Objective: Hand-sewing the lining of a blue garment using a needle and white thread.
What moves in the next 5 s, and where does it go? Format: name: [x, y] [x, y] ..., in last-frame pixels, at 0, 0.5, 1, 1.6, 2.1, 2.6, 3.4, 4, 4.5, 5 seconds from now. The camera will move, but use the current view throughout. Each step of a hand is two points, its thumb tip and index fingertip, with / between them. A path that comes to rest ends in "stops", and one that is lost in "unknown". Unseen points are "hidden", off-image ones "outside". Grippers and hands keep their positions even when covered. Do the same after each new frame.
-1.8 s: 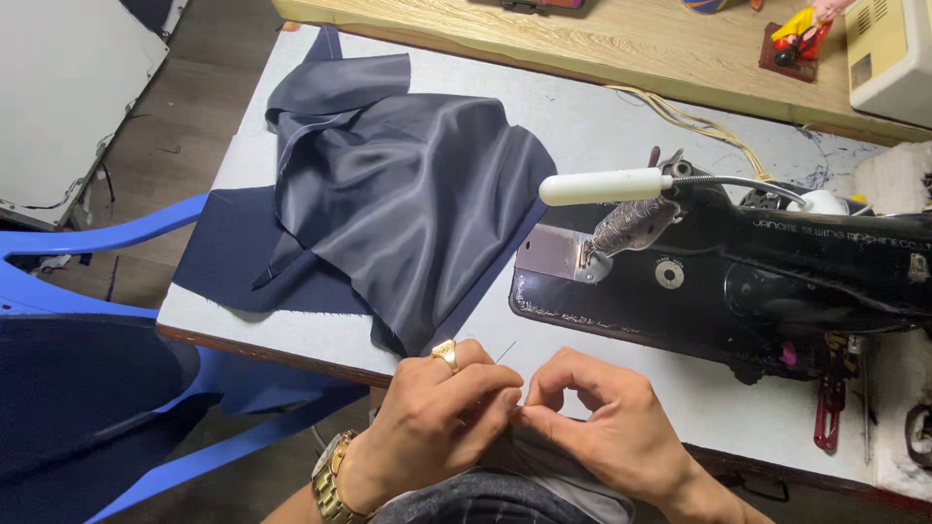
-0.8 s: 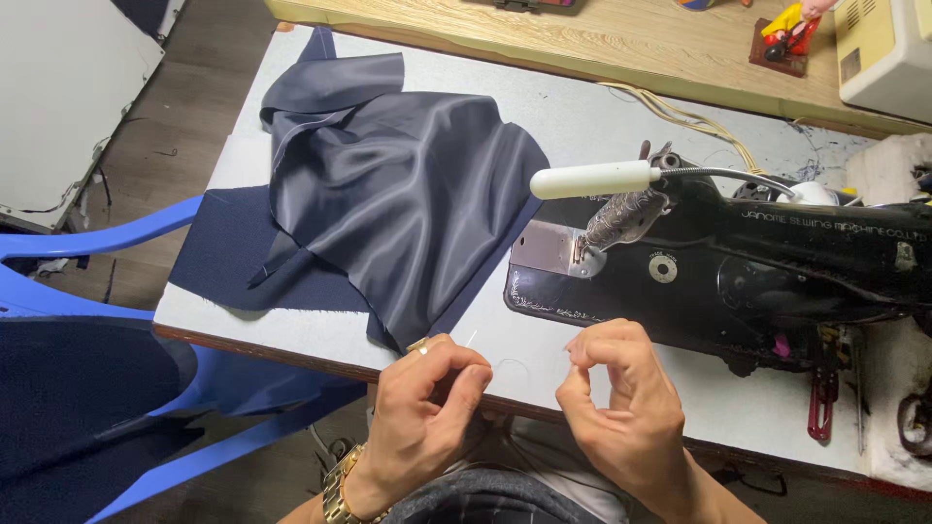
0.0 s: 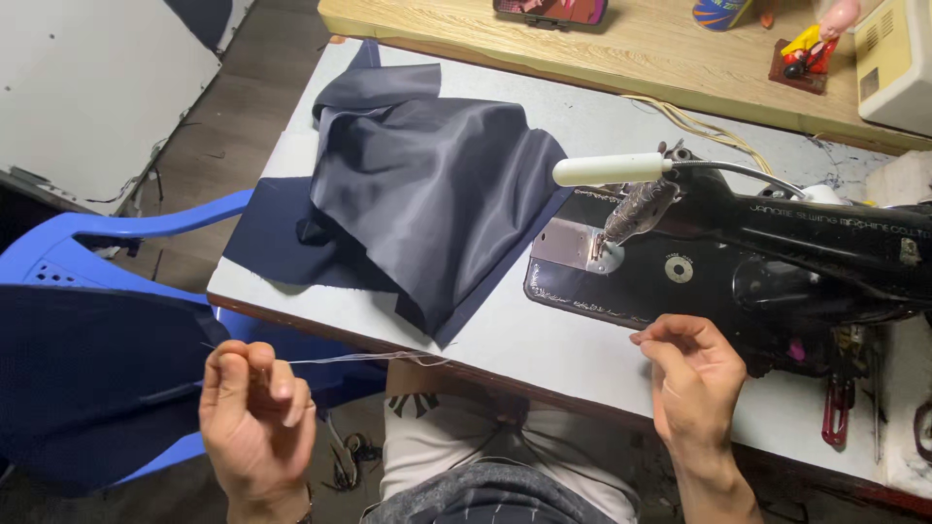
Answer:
needle with white thread: [240, 352] [208, 197] [368, 256] [323, 229] [364, 241] [358, 274] [455, 298] [447, 295] stops
left hand: [237, 358]/[248, 350] [169, 221]/[162, 218] [360, 254]/[369, 257] [317, 221]/[322, 226] [360, 245]/[366, 243] [353, 280]/[361, 279] [454, 323]/[456, 327] [446, 320]/[447, 330] [446, 323]/[448, 329] [449, 329]/[449, 337]
right hand: [640, 341]/[658, 325] [538, 317]/[533, 310] [477, 291]/[469, 277] [477, 327]/[480, 322] [480, 293]/[480, 291] [473, 328]/[472, 325] [495, 321]/[491, 314] [491, 330]/[487, 323] [488, 329]/[482, 322] [491, 330]/[489, 326]

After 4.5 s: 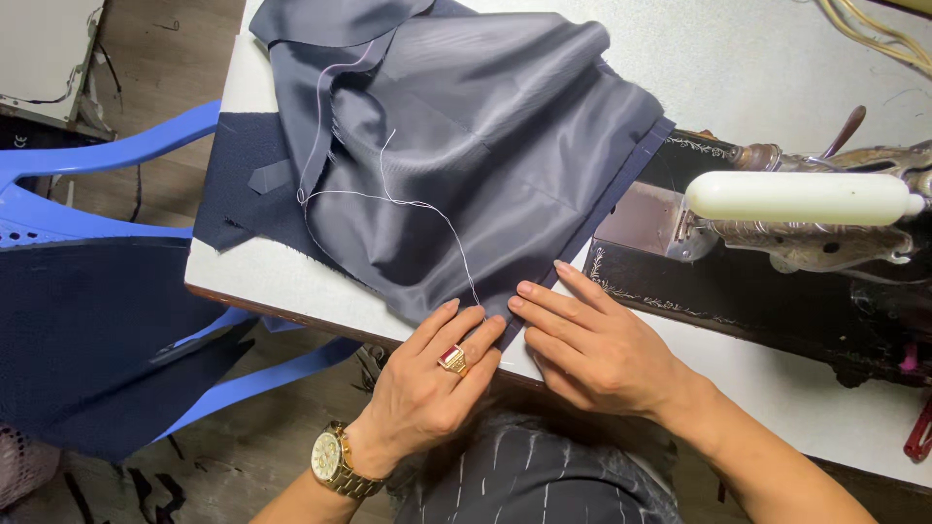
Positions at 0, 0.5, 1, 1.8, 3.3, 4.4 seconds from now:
needle with white thread: [481, 309] [484, 315] [482, 314] [483, 313] [490, 339] [501, 330]
right hand: [538, 347]/[529, 335] [542, 350]/[539, 342] [538, 339]/[539, 333] [527, 360]/[537, 349] [524, 367]/[537, 356] [523, 367]/[538, 363]

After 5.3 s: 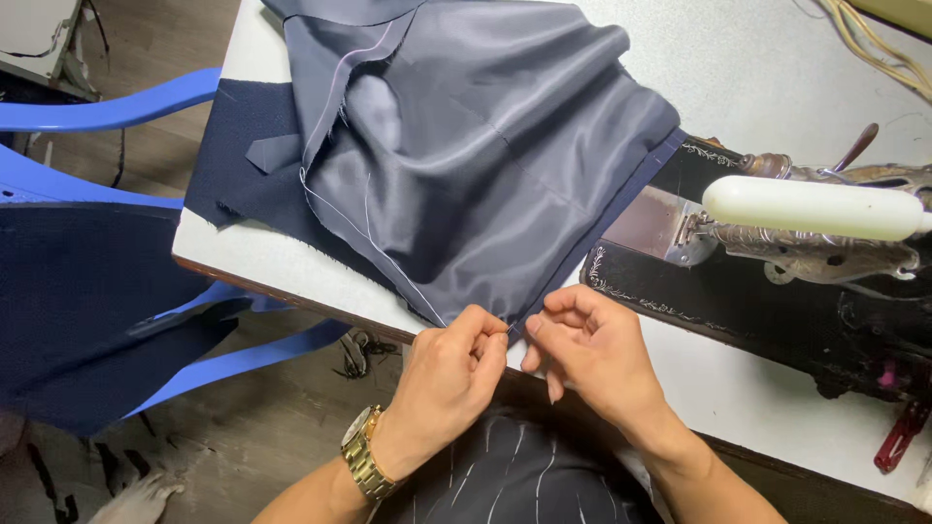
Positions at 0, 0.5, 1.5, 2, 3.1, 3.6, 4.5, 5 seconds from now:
needle with white thread: [510, 327] [512, 336] [531, 310] [374, 244] [497, 334] [424, 283] [479, 309] [433, 290]
left hand: [499, 340]/[498, 342] [494, 351]/[487, 362] [514, 321]/[515, 325] [372, 249]/[380, 240] [467, 325]/[497, 324] [412, 291]/[420, 285] [450, 318]/[475, 320] [428, 278]/[437, 292]
right hand: [524, 323]/[540, 323] [535, 308]/[549, 308] [529, 318]/[551, 299] [528, 316]/[532, 319] [519, 319]/[525, 312] [522, 318]/[528, 314] [499, 336]/[502, 330] [511, 338]/[524, 321]

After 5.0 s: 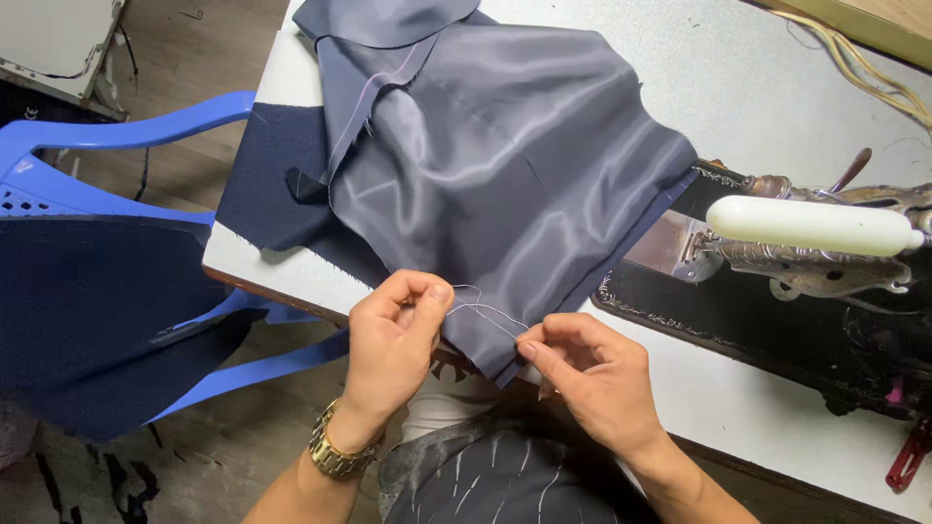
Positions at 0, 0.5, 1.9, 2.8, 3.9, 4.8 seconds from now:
navy garment with satin lining: [484, 175] [484, 172] [490, 180] [488, 177] [501, 164] [500, 165]
needle with white thread: [451, 301] [417, 313] [21, 280] [370, 272] [533, 336] [535, 333]
left hand: [447, 290]/[455, 303] [397, 312]/[407, 299] [10, 280]/[2, 267] [314, 271]/[318, 269] [518, 345]/[519, 345] [521, 346]/[516, 352]
right hand: [526, 349]/[538, 333] [554, 355]/[555, 348] [540, 376]/[544, 372] [535, 378]/[536, 372] [564, 356]/[572, 352] [565, 351]/[566, 342]

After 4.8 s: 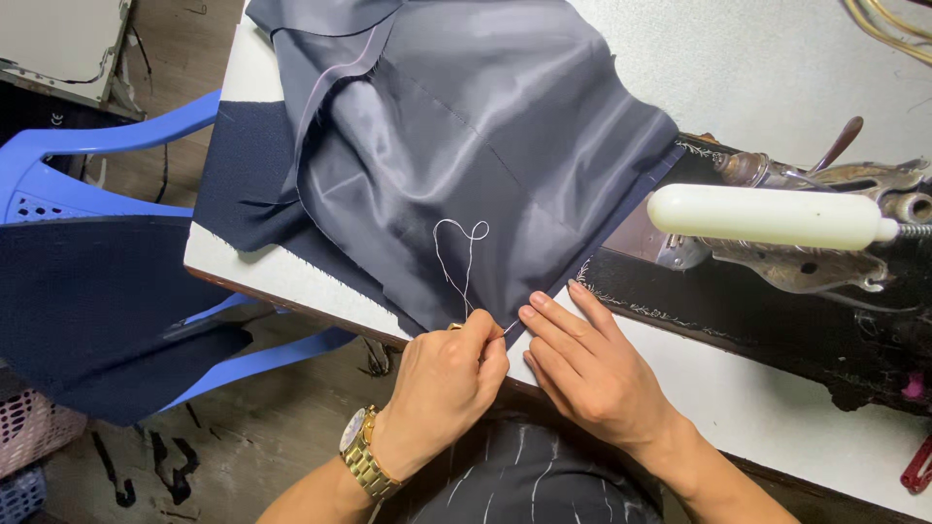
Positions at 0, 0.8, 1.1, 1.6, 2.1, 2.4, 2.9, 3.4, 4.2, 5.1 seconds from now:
navy garment with satin lining: [460, 156] [448, 164] [437, 168] [434, 169] [436, 168] [437, 166] [440, 166] [437, 168] [443, 176] [448, 177]
needle with white thread: [507, 329] [515, 327] [513, 328] [510, 340] [510, 339] [511, 339] [513, 340] [515, 338] [456, 293] [44, 257]
left hand: [492, 343]/[487, 348] [503, 332]/[500, 341] [501, 338]/[501, 345] [488, 356]/[488, 362] [485, 358]/[479, 370] [485, 359]/[479, 369] [487, 356]/[479, 368] [494, 352]/[493, 365] [459, 293]/[467, 298] [64, 264]/[65, 278]
right hand: [529, 349]/[531, 340] [531, 334]/[537, 337] [529, 324]/[546, 324] [536, 314]/[551, 313] [536, 311]/[554, 301] [538, 313]/[555, 298] [541, 315]/[557, 302] [533, 321]/[551, 304] [527, 324]/[551, 311] [523, 352]/[546, 347]

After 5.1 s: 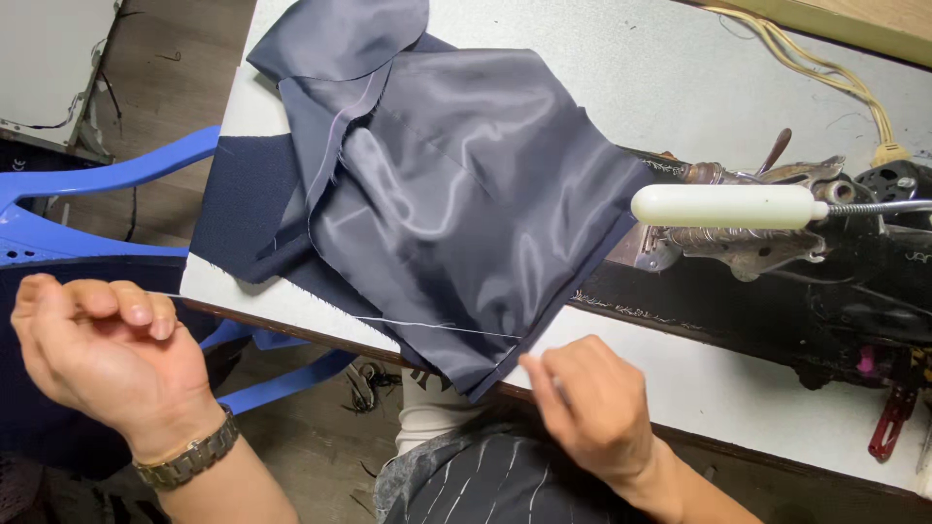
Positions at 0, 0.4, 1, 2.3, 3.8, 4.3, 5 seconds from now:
needle with white thread: [51, 285] [490, 329] [526, 319] [528, 328] [530, 343] [537, 332] [131, 258]
left hand: [70, 292]/[72, 306] [451, 302]/[466, 302] [512, 331]/[521, 331] [515, 346]/[503, 355] [511, 357]/[510, 362] [536, 342]/[523, 344] [124, 249]/[150, 265]
right hand: [523, 354]/[544, 348] [499, 400]/[502, 391] [564, 315]/[553, 306] [541, 307]/[550, 296] [548, 326]/[567, 318] [539, 338]/[561, 318] [542, 328]/[554, 324]

